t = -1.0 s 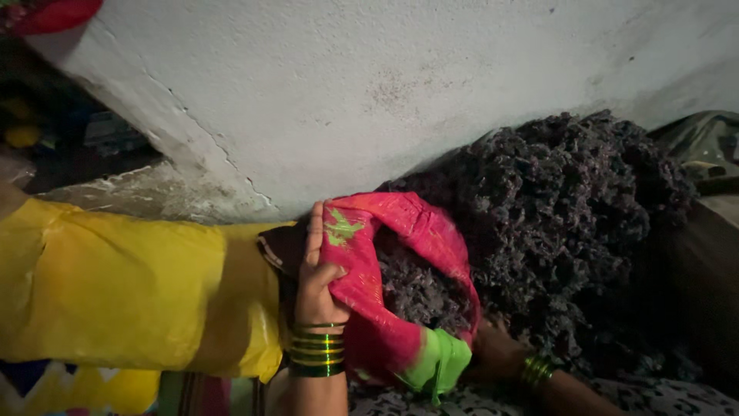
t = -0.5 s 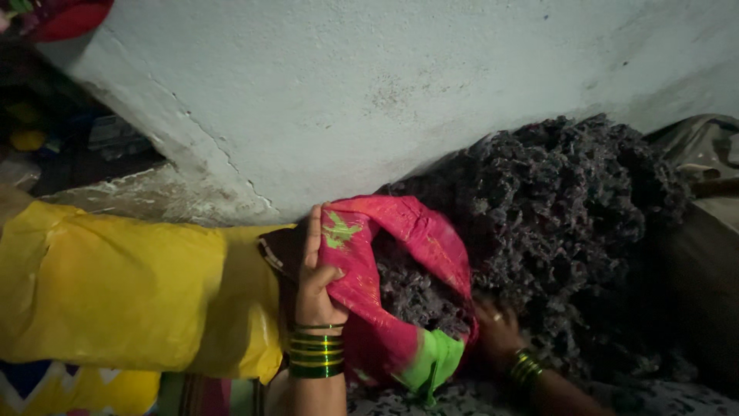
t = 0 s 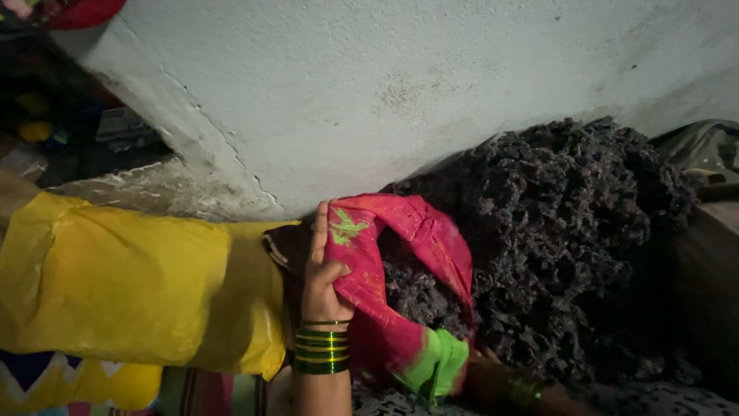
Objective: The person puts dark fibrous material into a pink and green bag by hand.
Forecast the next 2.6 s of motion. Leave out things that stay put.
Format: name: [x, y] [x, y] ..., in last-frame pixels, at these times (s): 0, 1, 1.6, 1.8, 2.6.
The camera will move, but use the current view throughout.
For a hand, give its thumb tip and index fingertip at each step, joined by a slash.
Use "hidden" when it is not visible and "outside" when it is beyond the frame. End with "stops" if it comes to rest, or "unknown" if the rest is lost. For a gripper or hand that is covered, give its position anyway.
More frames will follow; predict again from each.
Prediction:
handful of dark fibrous material: hidden [549, 312] [404, 275] [424, 225] [412, 230]
left hand: [343, 266]/[327, 202] [349, 271]/[333, 203] [353, 279]/[346, 205] [359, 282]/[357, 204] [361, 283]/[354, 202]
right hand: [470, 375]/[450, 351] [564, 326]/[558, 295] [417, 294]/[409, 262] [414, 235]/[422, 209] [396, 265]/[395, 236]

